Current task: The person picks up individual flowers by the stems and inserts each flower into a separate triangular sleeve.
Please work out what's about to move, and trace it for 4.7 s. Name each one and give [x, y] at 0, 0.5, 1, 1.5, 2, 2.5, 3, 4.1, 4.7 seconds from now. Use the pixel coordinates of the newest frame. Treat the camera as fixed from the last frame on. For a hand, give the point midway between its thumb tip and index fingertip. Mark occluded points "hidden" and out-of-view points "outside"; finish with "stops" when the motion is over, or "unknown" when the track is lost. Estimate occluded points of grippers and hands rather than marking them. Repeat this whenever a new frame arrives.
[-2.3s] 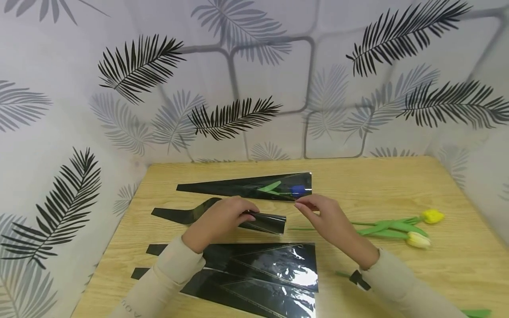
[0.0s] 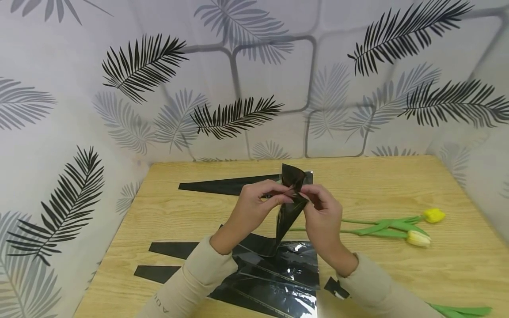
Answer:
black triangular flower sleeve: [282, 226] [285, 229] [288, 230] [292, 231] [292, 225] [292, 223] [275, 217] [253, 209] [252, 210]
left hand: [289, 194] [284, 191] [286, 193] [291, 197] [284, 196] [285, 197] [277, 194] [259, 203] [256, 209]
right hand: [298, 189] [299, 190] [304, 185] [305, 189] [306, 187] [311, 189] [316, 191] [408, 211] [405, 218]

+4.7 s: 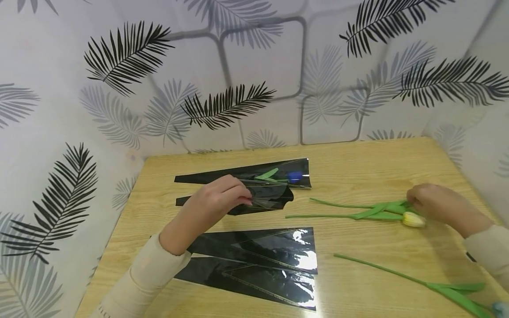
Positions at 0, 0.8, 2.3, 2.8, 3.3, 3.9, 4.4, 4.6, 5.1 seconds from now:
black triangular flower sleeve: [247, 201] [245, 205] [240, 209] [241, 210] [243, 214] [243, 219] [247, 220] [249, 220] [255, 221]
bright yellow tulip: [378, 207] [378, 207] [350, 202] [337, 210] [324, 214] [312, 215] [302, 217] stops
left hand: [251, 200] [254, 204] [260, 206] [266, 209] [271, 210] [277, 212] [282, 211] [285, 210] [290, 212]
right hand: [400, 201] [392, 200] [373, 194] [354, 204] [341, 208] [332, 209] [323, 213] [321, 214] [319, 216]

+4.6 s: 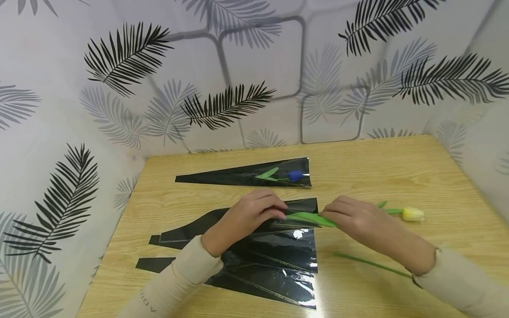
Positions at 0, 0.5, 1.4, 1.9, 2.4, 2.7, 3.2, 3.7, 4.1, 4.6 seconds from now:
black triangular flower sleeve: [249, 219] [254, 221] [261, 223] [261, 225] [260, 224] [264, 225] [265, 231] [264, 230] [266, 229] [275, 208]
bright yellow tulip: [297, 216] [296, 215] [299, 216] [303, 220] [307, 227] [309, 226] [310, 228] [309, 230] [307, 225] [286, 201]
left hand: [284, 209] [289, 211] [294, 215] [299, 216] [301, 218] [304, 221] [305, 223] [305, 225] [303, 221] [285, 192]
right hand: [320, 213] [318, 215] [321, 215] [311, 221] [308, 229] [309, 230] [311, 232] [312, 234] [312, 226] [338, 184]

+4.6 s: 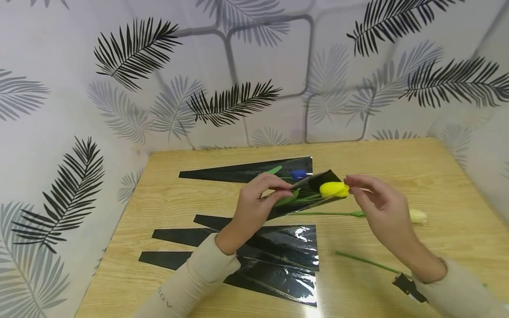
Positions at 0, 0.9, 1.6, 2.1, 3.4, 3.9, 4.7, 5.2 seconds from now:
black triangular flower sleeve: [280, 206] [299, 202] [309, 194] [312, 178] [312, 170] [276, 162] [267, 174] [266, 180]
bright yellow tulip: [291, 199] [295, 195] [300, 179] [303, 159] [299, 155] [271, 146] [275, 167] [278, 171]
left hand: [290, 190] [291, 175] [288, 158] [285, 137] [289, 114] [281, 113] [291, 153] [292, 163]
right hand: [343, 184] [333, 177] [346, 154] [355, 128] [352, 95] [333, 120] [308, 159] [302, 167]

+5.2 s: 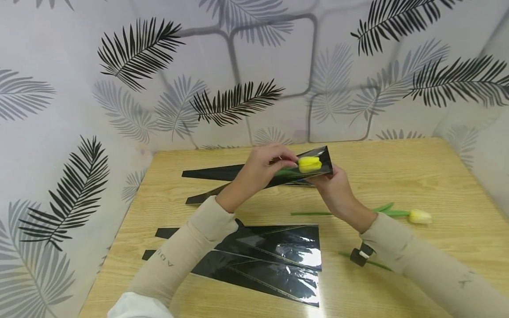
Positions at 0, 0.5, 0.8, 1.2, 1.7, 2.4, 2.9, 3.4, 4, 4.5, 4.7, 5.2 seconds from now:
black triangular flower sleeve: [268, 180] [264, 180] [263, 182] [256, 187] [255, 189] [258, 193] [241, 196] stops
bright yellow tulip: [278, 174] [283, 175] [283, 177] [280, 183] [284, 186] [290, 195] [264, 201] stops
black triangular flower sleeve: [251, 241] [251, 241] [251, 241] [251, 241] [251, 241] [251, 241] [251, 241] [245, 240] [246, 239] [243, 241] [240, 237] [236, 230]
left hand: [294, 163] [297, 169] [297, 172] [294, 176] [297, 179] [301, 188] [292, 203] [282, 235] [285, 238] [285, 238] [284, 236] [284, 226]
right hand: [304, 167] [304, 171] [302, 173] [299, 184] [306, 202] [294, 236] [291, 237] [291, 237] [294, 239] [295, 238] [294, 236] [294, 216]

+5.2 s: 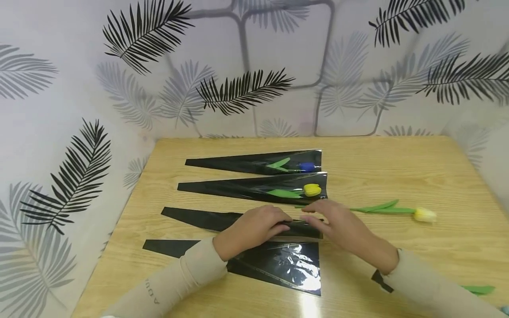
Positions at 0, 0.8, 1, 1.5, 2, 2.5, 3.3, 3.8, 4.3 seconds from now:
black triangular flower sleeve: [247, 223] [274, 208] [291, 212] [304, 221] [306, 223] [308, 224] [327, 222] [329, 212] [324, 207]
left hand: [289, 221] [298, 188] [308, 189] [312, 193] [311, 195] [310, 194] [298, 179] [306, 172] [306, 176]
right hand: [300, 211] [319, 189] [317, 185] [319, 184] [319, 184] [324, 187] [338, 173] [324, 168] [325, 167]

